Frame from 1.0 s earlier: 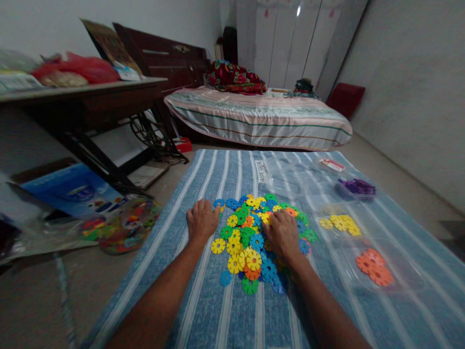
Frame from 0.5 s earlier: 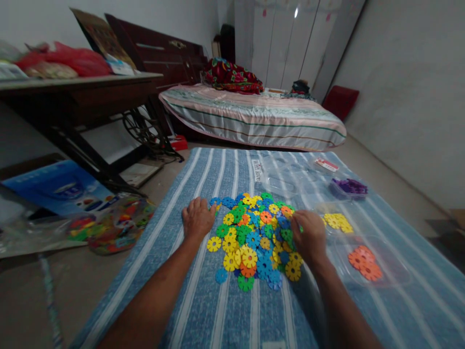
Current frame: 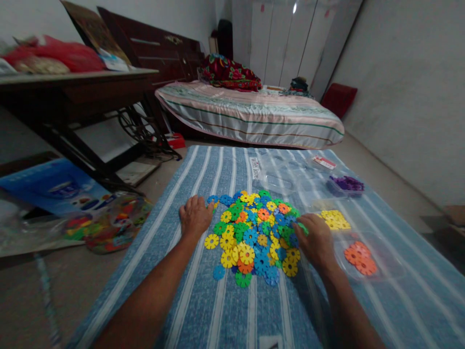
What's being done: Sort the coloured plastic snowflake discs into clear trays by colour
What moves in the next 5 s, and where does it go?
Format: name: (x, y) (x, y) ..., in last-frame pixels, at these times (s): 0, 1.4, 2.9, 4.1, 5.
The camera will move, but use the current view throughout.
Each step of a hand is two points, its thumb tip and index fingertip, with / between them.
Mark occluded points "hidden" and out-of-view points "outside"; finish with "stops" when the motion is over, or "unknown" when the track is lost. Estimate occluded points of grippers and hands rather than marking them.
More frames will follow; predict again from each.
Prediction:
green snowflake disc: (303, 228) (316, 194) (316, 194) (316, 194) hidden
green snowflake disc: hidden (297, 223) (326, 191) stops
yellow snowflake disc: hidden hidden (277, 223) (320, 188) (318, 193)
right hand: (296, 224)/(295, 223) (294, 222)/(294, 226) (280, 225)/(276, 229) (320, 192)/(318, 190) (289, 230)/(289, 229)

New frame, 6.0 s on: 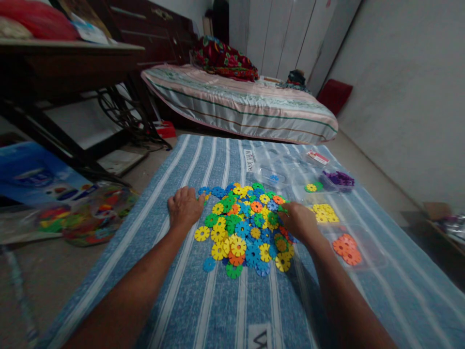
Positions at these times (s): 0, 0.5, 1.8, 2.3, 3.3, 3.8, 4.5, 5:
yellow snowflake disc: (311, 187) (311, 187) (311, 187) (311, 187) (311, 187) (306, 186) (309, 177) (319, 206)
right hand: (281, 213)/(282, 214) (283, 226)/(282, 228) (285, 231)/(285, 230) (285, 227)/(285, 232) (320, 182)/(318, 186) (305, 190)/(308, 185) (306, 175)/(309, 177) (316, 197)/(319, 205)

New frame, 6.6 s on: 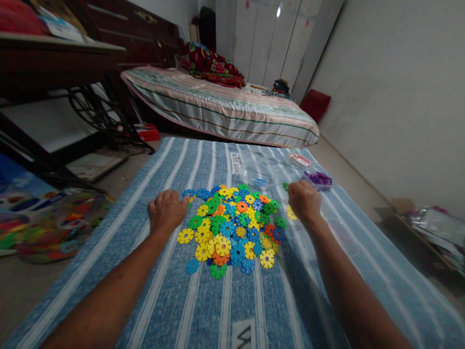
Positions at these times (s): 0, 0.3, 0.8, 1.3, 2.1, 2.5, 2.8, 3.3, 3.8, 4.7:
green snowflake disc: (280, 222) (280, 222) (279, 220) (286, 189) (295, 187) hidden hidden hidden hidden hidden
orange snowflake disc: (276, 238) (276, 238) (276, 238) (276, 238) (277, 239) (277, 238) (278, 237) (278, 236) (287, 239) (315, 247)
right hand: (291, 187)/(290, 195) (281, 206)/(281, 212) (279, 224)/(276, 224) (290, 194)/(287, 196) (278, 240)/(273, 242) (277, 237)/(272, 234) (280, 238)/(275, 234) (279, 239)/(278, 238) (279, 234)/(276, 240) (267, 235)/(270, 235)

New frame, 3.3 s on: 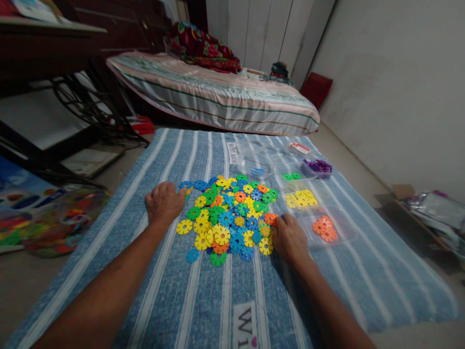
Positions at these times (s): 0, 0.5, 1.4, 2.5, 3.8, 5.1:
orange snowflake disc: (276, 224) (285, 227) (312, 234) stops
orange snowflake disc: (270, 218) (270, 218) (265, 218) (301, 230) (310, 228) (310, 228)
right hand: (277, 227)/(276, 226) (278, 223)/(275, 228) (265, 223)/(268, 223) (300, 232)/(293, 232) (268, 234)/(268, 237) (267, 241)/(271, 235)

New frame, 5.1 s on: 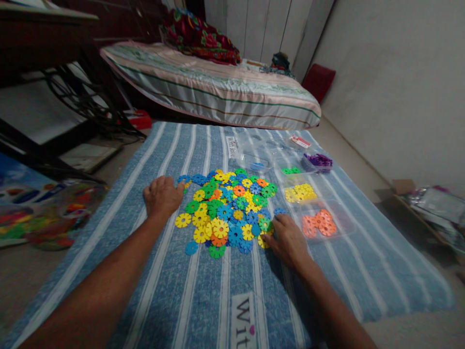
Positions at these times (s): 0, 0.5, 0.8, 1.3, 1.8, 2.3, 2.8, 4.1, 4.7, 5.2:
yellow snowflake disc: (268, 233) (268, 236) (271, 237) (277, 200) (295, 176) (295, 176) (295, 176) (295, 176) (295, 176) (291, 174)
yellow snowflake disc: (263, 240) (263, 240) (263, 240) (263, 240) (263, 240) (268, 235) (281, 234) hidden hidden hidden
left hand: (182, 184)/(174, 185) (182, 184)/(175, 184) (182, 185)/(174, 184) (181, 184)/(173, 184) (181, 184)/(173, 185) (182, 183)/(175, 184) (182, 184)/(174, 184) (180, 185)/(173, 184) (188, 179)/(181, 178) (188, 180)/(181, 177)
right hand: (265, 234)/(269, 229) (262, 241)/(269, 231) (268, 240)/(270, 240) (281, 198)/(282, 205) (270, 229)/(270, 231) (266, 239)/(268, 233) (283, 230)/(285, 235) (264, 241)/(266, 235) (280, 183)/(281, 183) (292, 178)/(293, 176)

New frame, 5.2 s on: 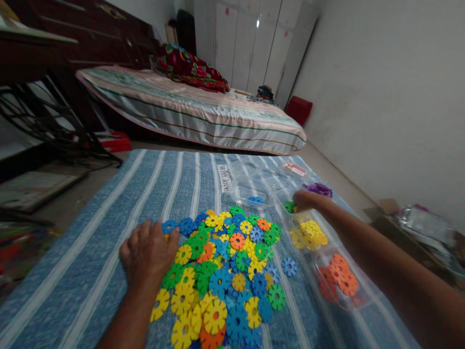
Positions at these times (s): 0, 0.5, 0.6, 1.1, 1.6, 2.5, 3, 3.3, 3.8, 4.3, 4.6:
yellow snowflake disc: (296, 207) (297, 206) (297, 205) (307, 225) hidden hidden hidden hidden hidden hidden hidden
green snowflake disc: hidden hidden hidden hidden hidden (208, 261) (194, 286) (200, 306) (208, 301) (215, 297) (219, 294)
left hand: (174, 230)/(165, 223) (175, 228)/(164, 224) (175, 228)/(164, 224) (173, 227)/(161, 226) (177, 237)/(167, 230) (220, 261)/(216, 247) (193, 288)/(196, 274) (206, 307)/(208, 295) (234, 292)/(231, 275) (233, 288)/(228, 272) (227, 291)/(224, 290)

